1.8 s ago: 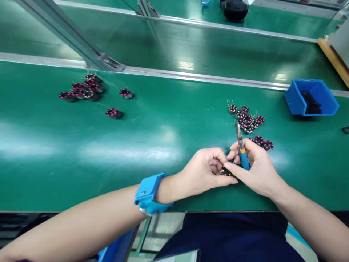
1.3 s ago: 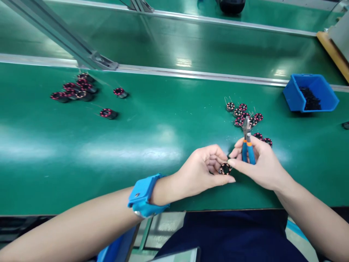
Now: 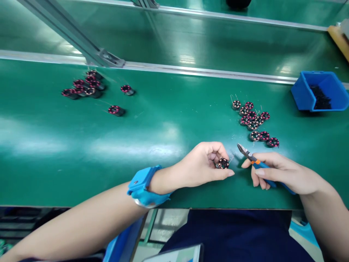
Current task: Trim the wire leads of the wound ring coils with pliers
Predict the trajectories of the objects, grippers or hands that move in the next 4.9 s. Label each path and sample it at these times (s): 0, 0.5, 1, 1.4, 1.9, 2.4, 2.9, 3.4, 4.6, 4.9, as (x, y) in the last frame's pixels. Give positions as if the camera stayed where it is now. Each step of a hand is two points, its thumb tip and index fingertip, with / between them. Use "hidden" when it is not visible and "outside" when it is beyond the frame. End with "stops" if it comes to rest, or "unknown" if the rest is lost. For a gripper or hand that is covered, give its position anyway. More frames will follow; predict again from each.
blue and orange cutting pliers: (255, 161) (256, 164) (254, 166) (253, 166) (253, 167) (253, 168) (254, 166) (253, 168) (255, 169) (254, 171)
wound ring coil: (222, 164) (222, 165) (225, 162) (226, 162) (227, 163) (228, 162) (228, 162) (228, 165) (227, 172) (226, 172)
left hand: (236, 176)/(227, 164) (236, 176)/(234, 161) (236, 174)/(232, 161) (236, 175)/(234, 161) (236, 176)/(235, 160) (236, 176)/(235, 161) (237, 175)/(233, 159) (237, 178)/(235, 163) (233, 190)/(230, 171) (233, 190)/(233, 171)
right hand: (252, 174)/(243, 169) (254, 175)/(245, 174) (254, 180)/(246, 178) (254, 181)/(248, 181) (254, 180)/(247, 180) (254, 180)/(247, 181) (253, 179)/(247, 179) (254, 182)/(247, 183) (256, 183)/(247, 181) (257, 186)/(246, 183)

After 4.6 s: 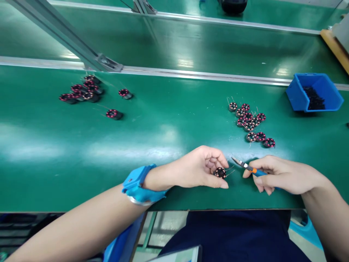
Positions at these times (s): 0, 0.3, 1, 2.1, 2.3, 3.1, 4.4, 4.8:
blue and orange cutting pliers: (252, 170) (250, 172) (250, 172) (249, 167) (249, 167) (251, 143) (263, 139) (262, 143)
wound ring coil: (220, 173) (220, 173) (219, 174) (109, 94) stops
wound ring coil: (233, 106) (233, 106) (233, 106) (233, 106) (232, 105) (234, 154) (235, 170) (231, 168)
left hand: (229, 191)/(227, 172) (229, 191)/(230, 172) (229, 191)/(232, 172) (231, 113)/(226, 102) (233, 114)/(227, 107) (239, 168)/(236, 154) (238, 184)/(233, 169) (236, 182)/(231, 167)
right hand: (253, 183)/(244, 182) (253, 186)/(243, 184) (253, 186)/(246, 187) (251, 181)/(244, 181) (252, 181)/(244, 180) (236, 161)/(238, 152) (242, 159)/(246, 147) (251, 160)/(249, 152)

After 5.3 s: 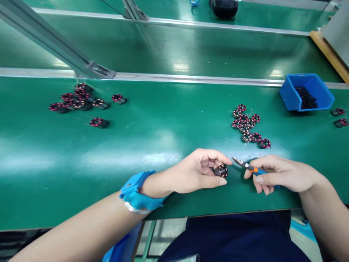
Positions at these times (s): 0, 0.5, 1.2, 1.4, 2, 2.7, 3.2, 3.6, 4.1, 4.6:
right hand: (252, 181)/(245, 181) (254, 188)/(246, 186) (254, 186)/(247, 186) (255, 187)/(247, 187) (256, 187)/(248, 186) (255, 188)/(248, 187) (254, 186)/(250, 183) (254, 186)/(256, 186) (254, 185)/(258, 187) (251, 184)/(247, 186)

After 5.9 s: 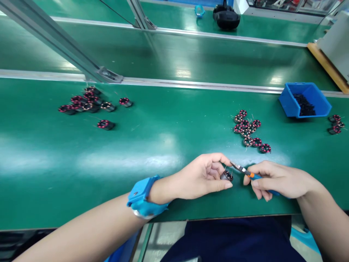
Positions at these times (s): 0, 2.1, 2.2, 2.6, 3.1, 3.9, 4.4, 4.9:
blue and orange cutting pliers: (249, 173) hidden hidden hidden hidden (258, 138) (257, 139) (254, 141)
wound ring coil: (227, 176) hidden hidden hidden hidden (144, 105) stops
wound ring coil: (238, 129) hidden hidden hidden hidden (239, 141) (242, 150) (245, 154)

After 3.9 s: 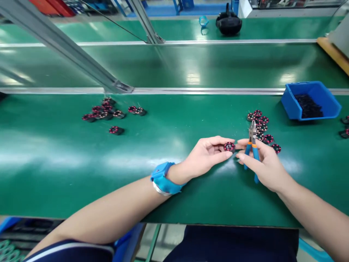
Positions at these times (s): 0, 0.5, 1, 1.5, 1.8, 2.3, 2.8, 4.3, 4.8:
blue and orange cutting pliers: (252, 143) (251, 144) (248, 146) (248, 147) (251, 145) (249, 146) (248, 147) (251, 148) (258, 174)
wound ring coil: (230, 147) (234, 156) (236, 160) (235, 157) (237, 156) (235, 157) (235, 158) (232, 153) (228, 174)
left hand: (234, 157)/(236, 145) (234, 168)/(237, 154) (240, 172)/(241, 155) (234, 158)/(225, 166) (219, 139)/(213, 152) (216, 132)/(210, 147) (231, 148)/(218, 154) (234, 159)/(234, 150) (230, 182)/(237, 170)
right hand: (238, 155)/(238, 145) (236, 158)/(237, 150) (234, 163)/(234, 153) (231, 166)/(235, 152) (234, 157)/(237, 150) (232, 159)/(235, 153) (232, 162)/(234, 154) (236, 158)/(236, 153) (258, 188)/(249, 185)

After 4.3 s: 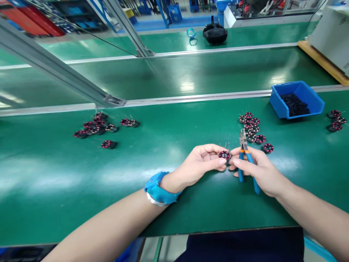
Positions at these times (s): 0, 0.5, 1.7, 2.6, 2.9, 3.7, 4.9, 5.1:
blue and orange cutting pliers: (244, 150) (253, 175) (251, 177) (253, 171) (254, 174) (253, 179) stops
wound ring coil: (224, 156) (223, 179) (224, 180) (224, 178) (224, 177) (220, 180) stops
left hand: (228, 163)/(228, 154) (225, 186)/(233, 174) (227, 183)/(234, 174) (226, 186)/(234, 169) (226, 190)/(233, 171) (226, 194)/(235, 177) (225, 195)/(232, 176) (225, 195)/(231, 178)
right hand: (229, 161)/(231, 156) (253, 189)/(246, 188) (251, 191)/(247, 192) (251, 183)/(246, 185) (253, 186)/(248, 188) (254, 194)/(247, 193) stops

